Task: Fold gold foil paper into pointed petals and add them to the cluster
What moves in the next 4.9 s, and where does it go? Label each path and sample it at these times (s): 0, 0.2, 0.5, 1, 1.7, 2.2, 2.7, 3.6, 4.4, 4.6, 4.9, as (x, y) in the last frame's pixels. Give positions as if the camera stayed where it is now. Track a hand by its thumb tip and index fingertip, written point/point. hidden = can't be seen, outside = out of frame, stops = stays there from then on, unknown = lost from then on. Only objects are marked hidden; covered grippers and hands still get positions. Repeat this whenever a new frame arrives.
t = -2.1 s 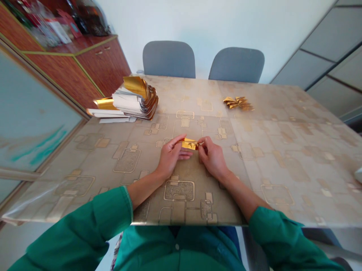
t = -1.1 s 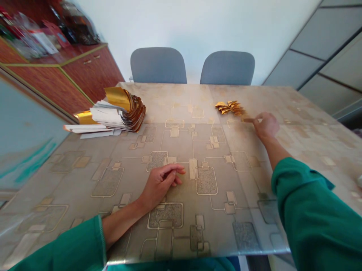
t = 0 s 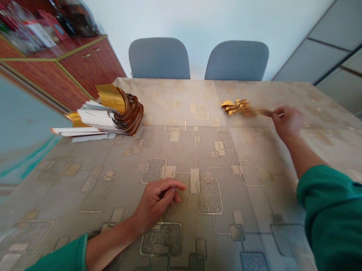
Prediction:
folded gold foil petal: (264, 113) (235, 108) (211, 103) (214, 102) stops
gold foil sheet with white back: hidden hidden hidden hidden hidden hidden hidden (200, 183) (197, 182) (189, 203) (180, 204)
left hand: (175, 188)/(185, 190) (175, 188)/(185, 190) (175, 189)/(185, 191) (175, 190)/(186, 193) (101, 150)/(112, 150) (73, 127)/(67, 131) unknown
right hand: (274, 117)/(271, 116) (244, 109)/(242, 109) (222, 99)/(220, 100) (223, 98)/(220, 98) (205, 158)/(198, 158) (203, 174)/(196, 174) (204, 173)/(198, 173) (207, 168)/(199, 167) (210, 178)/(203, 166) (207, 205)/(193, 205) (197, 219)/(185, 219)

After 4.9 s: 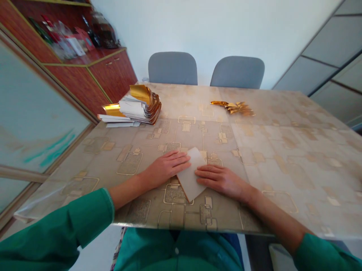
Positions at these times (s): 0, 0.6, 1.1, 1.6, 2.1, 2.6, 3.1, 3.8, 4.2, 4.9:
gold foil sheet with white back: (191, 174) (192, 168) (196, 173) (195, 171) (197, 168) (198, 163) (197, 162) (197, 165) (195, 161) (194, 158)
left hand: (181, 169)/(191, 167) (181, 181)/(191, 180) (181, 169)/(188, 167) (193, 181)/(190, 153) (189, 177)/(187, 150) (185, 166)/(189, 163) (187, 166)/(188, 156) (193, 187)/(201, 173) (193, 188)/(199, 169) (186, 165)/(187, 149)
right hand: (205, 184)/(195, 184) (205, 182)/(196, 181) (198, 171)/(199, 173) (199, 168)/(200, 170) (202, 164)/(200, 167) (206, 162)/(202, 163) (204, 161)/(202, 162) (199, 163)/(200, 164) (206, 157)/(202, 151) (206, 157)/(203, 149)

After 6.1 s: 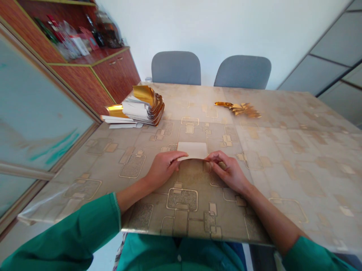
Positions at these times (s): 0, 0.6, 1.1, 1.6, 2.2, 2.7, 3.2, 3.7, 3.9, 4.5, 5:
gold foil sheet with white back: (192, 151) (178, 146) (188, 150) (193, 154) (197, 164) stops
left hand: (180, 158)/(188, 156) (162, 154)/(175, 146) (180, 159)/(183, 159) (184, 165)/(189, 164) (189, 177)/(193, 171) (191, 172)/(193, 155) (190, 170)/(195, 157) (195, 178)/(199, 170) (198, 184)/(204, 175) (198, 185)/(203, 174) (198, 190)/(204, 174)
right hand: (212, 163)/(208, 161) (211, 162)/(205, 163) (210, 163)/(204, 161) (208, 167)/(205, 151) (207, 171)/(204, 172) (208, 166)/(206, 170) (208, 164)/(206, 157) (207, 165)/(206, 155) (208, 165)/(206, 154) (210, 161)/(207, 152) (211, 161)/(207, 152)

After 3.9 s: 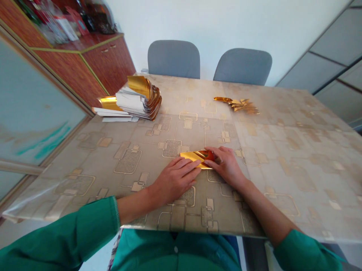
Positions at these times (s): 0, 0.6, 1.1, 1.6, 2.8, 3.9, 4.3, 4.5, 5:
left hand: (196, 180)/(201, 171) (195, 181)/(200, 170) (195, 185)/(202, 170) (196, 185)/(201, 168) (198, 191)/(201, 171) (201, 204)/(202, 171) (195, 203)/(202, 173) (191, 204)/(199, 174) (182, 199)/(186, 179)
right hand: (205, 160)/(204, 149) (207, 157)/(205, 148) (208, 157)/(205, 148) (209, 156)/(204, 147) (209, 156)/(206, 150) (205, 162)/(206, 159) (205, 163)/(207, 161) (205, 163)/(207, 162) (205, 163)/(203, 157)

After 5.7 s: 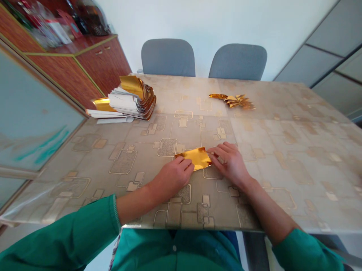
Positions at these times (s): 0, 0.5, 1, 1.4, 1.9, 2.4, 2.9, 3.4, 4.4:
gold foil sheet with white back: (194, 159) (192, 161) (191, 162) (191, 161) (191, 158) (192, 158) (190, 156) (189, 156) (182, 162)
left hand: (190, 172)/(192, 169) (186, 172)/(187, 171) (184, 170)/(185, 168) (184, 169)/(184, 168) (181, 162)/(184, 159) (184, 165)/(187, 162) (180, 163)/(184, 161) (179, 162)/(184, 162) (176, 159)/(184, 144)
right hand: (209, 155)/(206, 155) (198, 173)/(199, 167) (201, 171)/(201, 170) (203, 170)/(202, 169) (203, 169)/(201, 170) (202, 167)/(201, 170) (201, 165)/(198, 166) (200, 166)/(197, 165) (193, 168)/(191, 158)

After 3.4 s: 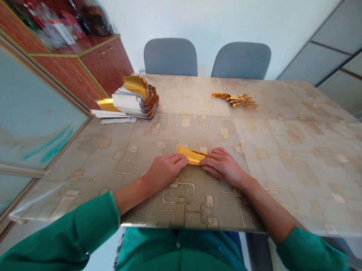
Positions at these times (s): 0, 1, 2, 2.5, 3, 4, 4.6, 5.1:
gold foil sheet with white back: (192, 156) (185, 162) (176, 158) (165, 144) (191, 161) (193, 151) (157, 118) (150, 126)
left hand: (182, 162)/(187, 162) (179, 159)/(187, 144) (160, 164)/(170, 161) (158, 151)/(166, 148) (186, 168)/(191, 166) (182, 152)/(182, 138) (140, 118)/(138, 117) (145, 131)/(140, 130)
right hand: (203, 166)/(200, 165) (196, 168)/(194, 158) (199, 168)/(192, 162) (199, 165)/(193, 160) (199, 169)/(193, 163) (204, 157)/(207, 160) (211, 152)/(209, 154) (210, 153)/(206, 146)

